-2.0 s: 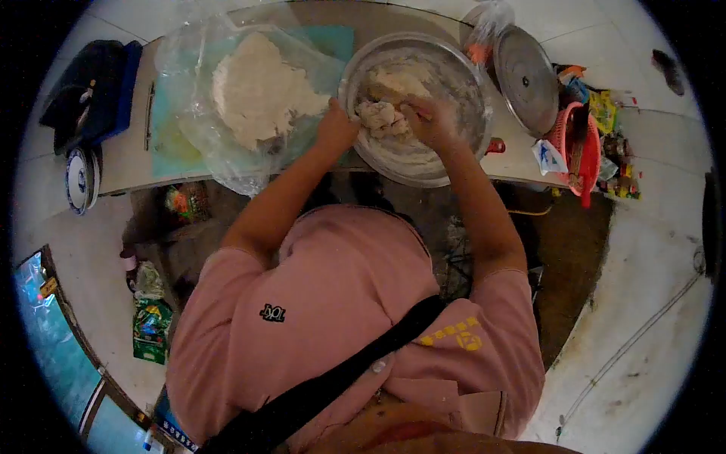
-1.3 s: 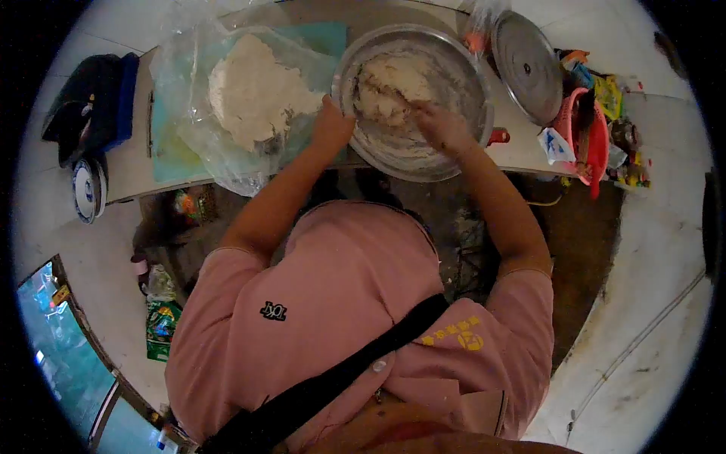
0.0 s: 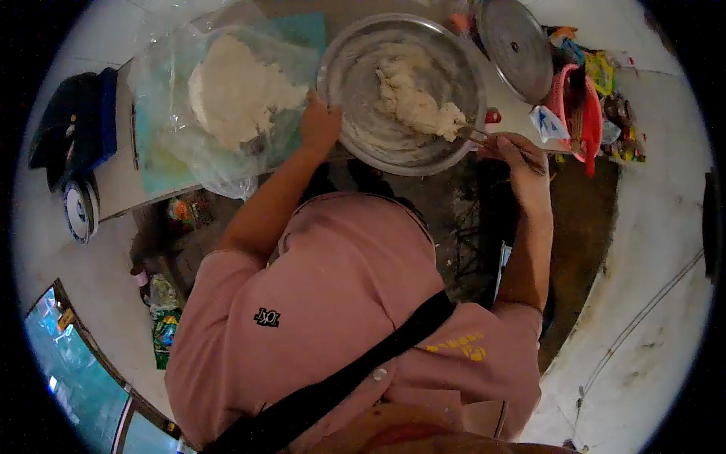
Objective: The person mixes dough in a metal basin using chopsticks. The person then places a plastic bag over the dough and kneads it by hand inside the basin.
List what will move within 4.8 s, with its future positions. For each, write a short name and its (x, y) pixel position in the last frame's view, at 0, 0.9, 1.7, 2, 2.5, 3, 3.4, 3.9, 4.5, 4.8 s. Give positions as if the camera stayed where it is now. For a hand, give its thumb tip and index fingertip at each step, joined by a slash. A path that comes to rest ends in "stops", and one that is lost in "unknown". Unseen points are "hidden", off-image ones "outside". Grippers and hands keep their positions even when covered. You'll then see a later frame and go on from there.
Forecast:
wooden chopstick: (499, 149) (418, 159) (439, 146) (445, 162) (436, 149) (434, 153) (450, 149) (453, 153) (456, 161) (452, 170)
wooden chopstick: (497, 151) (389, 151) (399, 130) (398, 121) (391, 120) (377, 131) (368, 137) (406, 124) (423, 137) (401, 128)
left hand: (337, 106)/(308, 92) (406, 129)/(416, 141) (397, 140)/(401, 128) (398, 126)/(392, 121) (394, 132)/(388, 129) (368, 147)/(371, 134) (355, 152)/(366, 136) (389, 152)/(398, 137) (403, 161)/(412, 145) (387, 143)/(398, 131)
right hand: (502, 142)/(494, 138) (407, 174)/(407, 160) (450, 156)/(443, 142) (456, 190)/(450, 173) (438, 166)/(437, 151) (439, 173)/(437, 159) (452, 163)/(452, 153) (470, 173)/(452, 160) (464, 179)/(455, 161) (463, 193)/(451, 177)

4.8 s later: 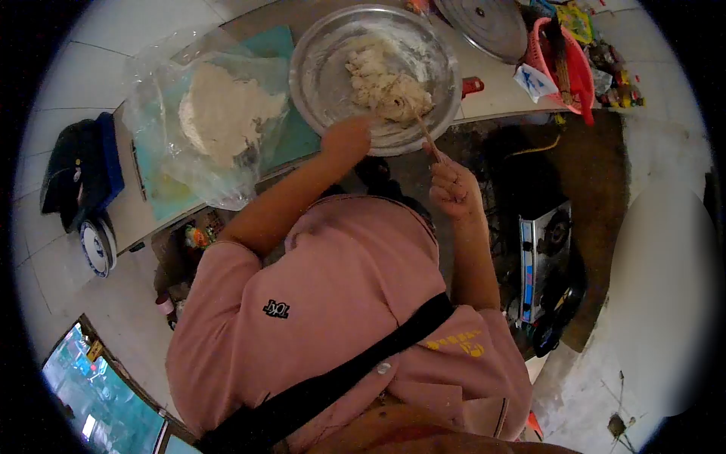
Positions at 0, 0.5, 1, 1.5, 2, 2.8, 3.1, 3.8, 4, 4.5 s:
wooden chopstick: (429, 138) (418, 134) (414, 117) (432, 95) (315, 97) (239, 149) (242, 140) (223, 117) (224, 113) (215, 123)
wooden chopstick: (374, 111) (359, 105) (340, 82) (345, 80) (310, 96) (238, 152) (241, 143) (221, 133) (220, 131) (212, 142)
left hand: (364, 129)/(373, 115) (361, 111)/(362, 102) (327, 99)/(332, 97) (341, 101)/(343, 100) (312, 100)/(326, 92) (149, 145)/(140, 158) (159, 116)/(159, 121) (160, 123)/(163, 118) (160, 118)/(164, 118) (159, 118)/(169, 114)
right hand: (446, 160)/(428, 145) (423, 144)/(416, 134) (423, 139)/(420, 129) (442, 143)/(445, 125) (336, 143)/(328, 116) (259, 149)/(253, 142) (247, 143)/(244, 135) (239, 130)/(234, 129) (240, 122)/(234, 121) (227, 137)/(221, 126)

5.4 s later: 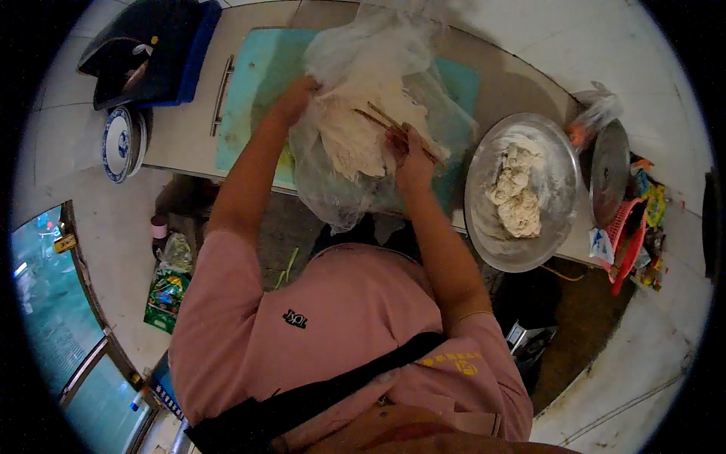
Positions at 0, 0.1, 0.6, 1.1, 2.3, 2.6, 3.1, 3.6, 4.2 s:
wooden chopstick: (402, 129) (402, 131) (399, 130) (432, 145) (473, 200) (423, 178) (393, 144) (404, 150) (539, 212)
wooden chopstick: (394, 132) (394, 133) (396, 133) (428, 147) (471, 203) (418, 181) (390, 147) (401, 154) (534, 214)
left hand: (321, 83)/(330, 85) (316, 81)/(329, 82) (302, 69)/(310, 72) (281, 88)/(282, 83) (298, 119)/(295, 111) (296, 111)/(299, 107) (312, 118)/(314, 107) (283, 110)/(292, 110) (262, 77)/(274, 74)
right hand: (413, 132)/(402, 128) (414, 131)/(402, 128) (416, 129)/(402, 128) (455, 147)/(438, 142) (502, 220)/(487, 210) (434, 178)/(422, 169) (413, 146)/(396, 141) (425, 150)/(407, 145) (563, 254)/(552, 237)

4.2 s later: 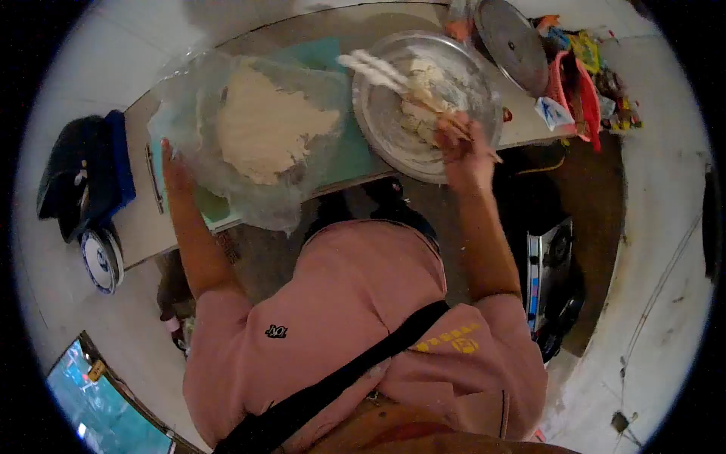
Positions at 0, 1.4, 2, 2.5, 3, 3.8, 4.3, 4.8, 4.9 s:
wooden chopstick: (425, 102) (301, 100) (319, 134) (299, 123) (295, 126) (396, 89) (477, 113) (403, 109) (357, 130)
wooden chopstick: (422, 107) (299, 104) (316, 138) (297, 127) (293, 130) (392, 93) (474, 116) (402, 113) (355, 135)
left hand: (163, 140)/(175, 135) (232, 71)/(229, 72) (211, 84)/(218, 88) (214, 92)/(224, 93) (213, 95)/(223, 95) (174, 128)/(156, 127) (363, 135)/(347, 119) (215, 151)/(185, 159) (207, 156)/(177, 169)
right hand: (478, 124)/(456, 115) (317, 103)/(311, 100) (332, 134)/(327, 130) (311, 122)/(303, 120) (309, 124)/(301, 124) (442, 121)/(429, 114) (478, 117)/(475, 109) (447, 120)/(435, 115) (395, 131)/(382, 130)

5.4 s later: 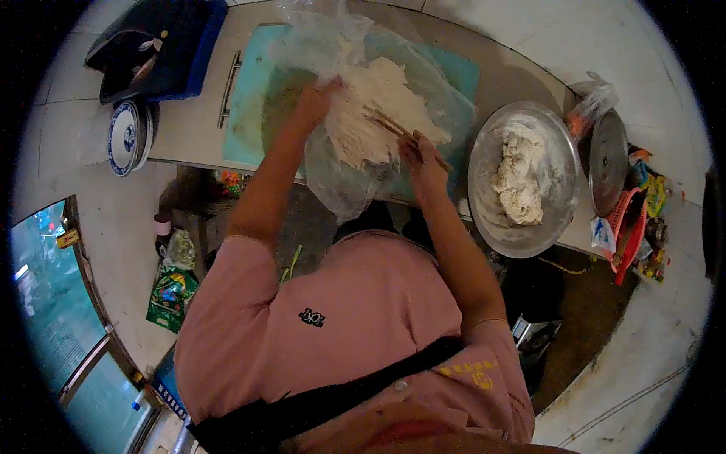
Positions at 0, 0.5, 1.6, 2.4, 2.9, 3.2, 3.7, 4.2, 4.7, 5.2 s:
lump of dough: (520, 177) (520, 177) (520, 177) (524, 174) (533, 190) (511, 169) (507, 141) (513, 152) (496, 141) (504, 188)
wooden chopstick: (408, 136) (407, 130) (562, 262) (567, 241) (630, 245) (576, 238) (560, 203) (582, 231) (560, 185) (561, 255)
wooden chopstick: (405, 140) (404, 134) (560, 263) (564, 243) (628, 248) (573, 240) (556, 205) (580, 233) (557, 187) (559, 256)
left hand: (340, 82)/(334, 83) (320, 90)/(318, 77) (486, 180)/(473, 143) (460, 169)/(454, 134) (476, 171)/(461, 137) (480, 175)/(463, 140) stops
right hand: (424, 140)/(414, 134) (425, 135)/(413, 129) (563, 274)/(562, 267) (571, 245)/(565, 238) (633, 240)/(626, 228) (578, 238)/(573, 236) (570, 206)/(563, 198) (591, 236)/(586, 228) (568, 187)/(560, 180) (565, 267)/(561, 257)

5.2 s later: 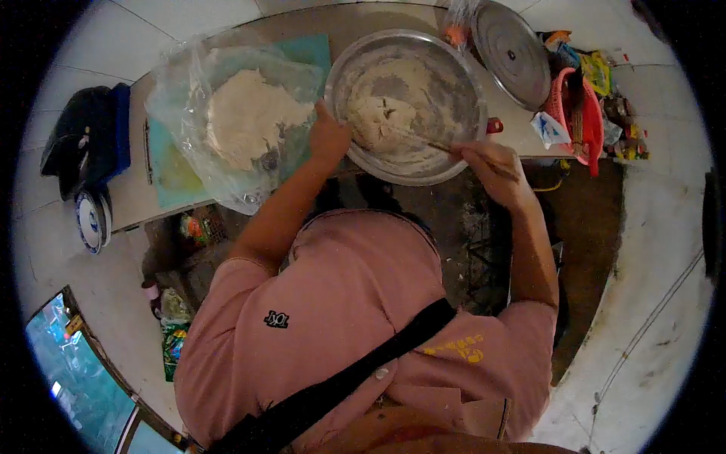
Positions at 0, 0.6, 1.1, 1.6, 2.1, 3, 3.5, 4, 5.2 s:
lump of dough: (380, 121) (399, 84) (417, 84) (395, 87) (389, 90) (428, 101) (409, 86) (417, 98) (423, 112)
wooden chopstick: (451, 150) (442, 97) (494, 110) (426, 121) (386, 139) (489, 115) (429, 115) (476, 132) (516, 135)
wooden chopstick: (449, 152) (440, 100) (492, 115) (424, 125) (384, 141) (487, 118) (427, 118) (474, 136) (514, 140)
right hand: (464, 160)/(455, 153) (435, 95)/(431, 84) (503, 110)/(495, 109) (435, 129)/(427, 123) (397, 154)/(391, 145) (498, 118)/(492, 115) (411, 119)/(407, 117) (477, 129)/(469, 127) (523, 129)/(516, 127)

